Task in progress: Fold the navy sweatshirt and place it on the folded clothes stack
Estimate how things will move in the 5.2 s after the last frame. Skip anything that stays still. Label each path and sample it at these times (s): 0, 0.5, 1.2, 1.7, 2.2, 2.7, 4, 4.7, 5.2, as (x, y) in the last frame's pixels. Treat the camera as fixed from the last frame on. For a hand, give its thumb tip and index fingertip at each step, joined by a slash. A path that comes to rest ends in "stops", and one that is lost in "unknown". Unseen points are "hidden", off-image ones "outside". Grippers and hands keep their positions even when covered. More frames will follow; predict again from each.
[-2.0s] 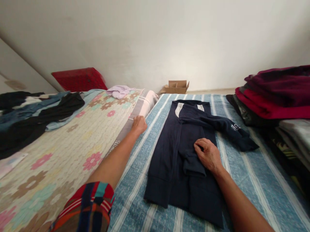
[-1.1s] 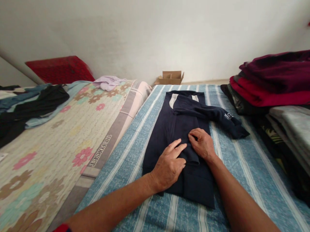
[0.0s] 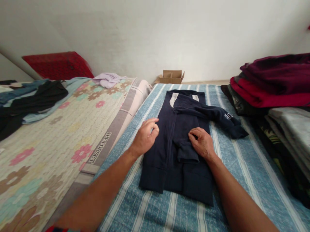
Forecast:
navy sweatshirt: (183, 134) (183, 134) (181, 132) (181, 132) (181, 133) (178, 135) (179, 132) (181, 128) (183, 124)
left hand: (156, 127)/(157, 131) (187, 162)/(191, 157) (190, 155)/(192, 156) (192, 155)/(192, 156) (191, 155)/(192, 156) (191, 160)/(192, 157) (167, 147)/(167, 134) (181, 112)/(184, 111) (181, 110)/(183, 112)
right hand: (190, 135)/(188, 137) (191, 134)/(188, 136) (197, 160)/(190, 159) (201, 156)/(198, 161) (197, 160)/(193, 164) (198, 161)/(197, 164) (178, 145)/(175, 148) (228, 128)/(236, 123) (249, 118)/(248, 119)

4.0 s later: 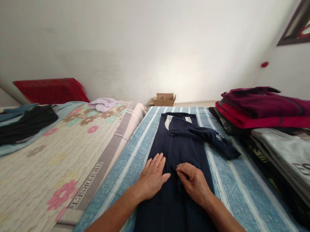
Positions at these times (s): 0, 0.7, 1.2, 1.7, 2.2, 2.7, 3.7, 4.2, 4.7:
navy sweatshirt: (179, 159) (178, 152) (180, 150) (179, 150) stops
left hand: (167, 175)/(166, 159) (179, 134)/(182, 133) (178, 132)/(180, 134) (174, 134)/(178, 131) (173, 131)/(176, 130) (174, 132)/(176, 129) (173, 135)/(177, 133) (174, 135)/(177, 133) (183, 133)/(179, 135)
right hand: (179, 172)/(176, 176) (225, 149)/(231, 143) (241, 139)/(240, 140) (241, 146)/(242, 145) (233, 142)/(242, 139) (231, 142)/(233, 147) (238, 151)/(239, 155) (238, 147)/(239, 154) (236, 145)/(237, 153)

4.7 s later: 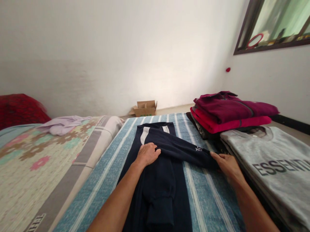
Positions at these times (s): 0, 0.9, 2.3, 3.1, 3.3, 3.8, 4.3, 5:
left hand: (159, 150)/(157, 151) (181, 148)/(175, 142) (168, 134)/(167, 134) unknown
right hand: (211, 154)/(213, 162) (216, 152)/(218, 151) (218, 150)/(220, 149) (201, 152)/(201, 148) (166, 153)/(166, 144) (181, 158)/(192, 150) (188, 150)/(189, 148) (204, 148)/(207, 151)

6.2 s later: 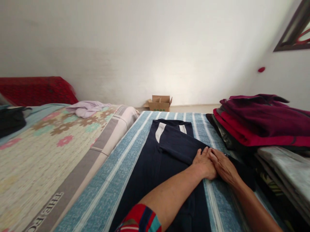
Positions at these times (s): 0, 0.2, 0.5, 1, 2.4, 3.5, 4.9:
right hand: (210, 153)/(206, 152) (210, 153)/(208, 152) (203, 160)/(210, 151) (186, 151)/(192, 141) (141, 194)/(153, 166) outside/(147, 189) outside/(145, 212)

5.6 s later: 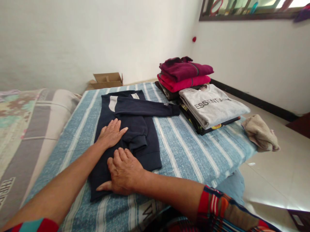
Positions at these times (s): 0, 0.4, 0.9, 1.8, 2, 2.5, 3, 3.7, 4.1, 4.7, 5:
left hand: (125, 128)/(119, 121) (127, 129)/(118, 123) (112, 131)/(109, 126) (122, 149)/(111, 139) (122, 149)/(110, 139) (122, 149)/(108, 141) (116, 154)/(103, 145) (122, 161)/(109, 149) (103, 134)/(100, 127) (116, 104)/(110, 102) (117, 103)/(109, 101)
right hand: (90, 194)/(111, 158) (90, 197)/(106, 162) (93, 183)/(104, 159) (105, 139)/(106, 130) (103, 141)/(103, 133) (103, 140)/(104, 132) (106, 139)/(107, 129) (102, 140)/(104, 130) (103, 124)/(105, 117) (102, 129)/(107, 120) (103, 129)/(107, 120)

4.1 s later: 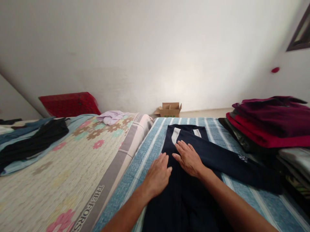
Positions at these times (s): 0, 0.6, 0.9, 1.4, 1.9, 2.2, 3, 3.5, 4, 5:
left hand: (170, 168)/(168, 157) (181, 132)/(176, 128) (182, 131)/(175, 127) (186, 136)/(182, 131) stops
right hand: (173, 156)/(174, 146) (170, 159)/(173, 149) (170, 159)/(173, 149) (170, 158)/(173, 147) (182, 144)/(180, 143) (184, 145)/(189, 139) (192, 146)/(195, 138) (202, 148)/(205, 141) (214, 153)/(221, 146) unknown

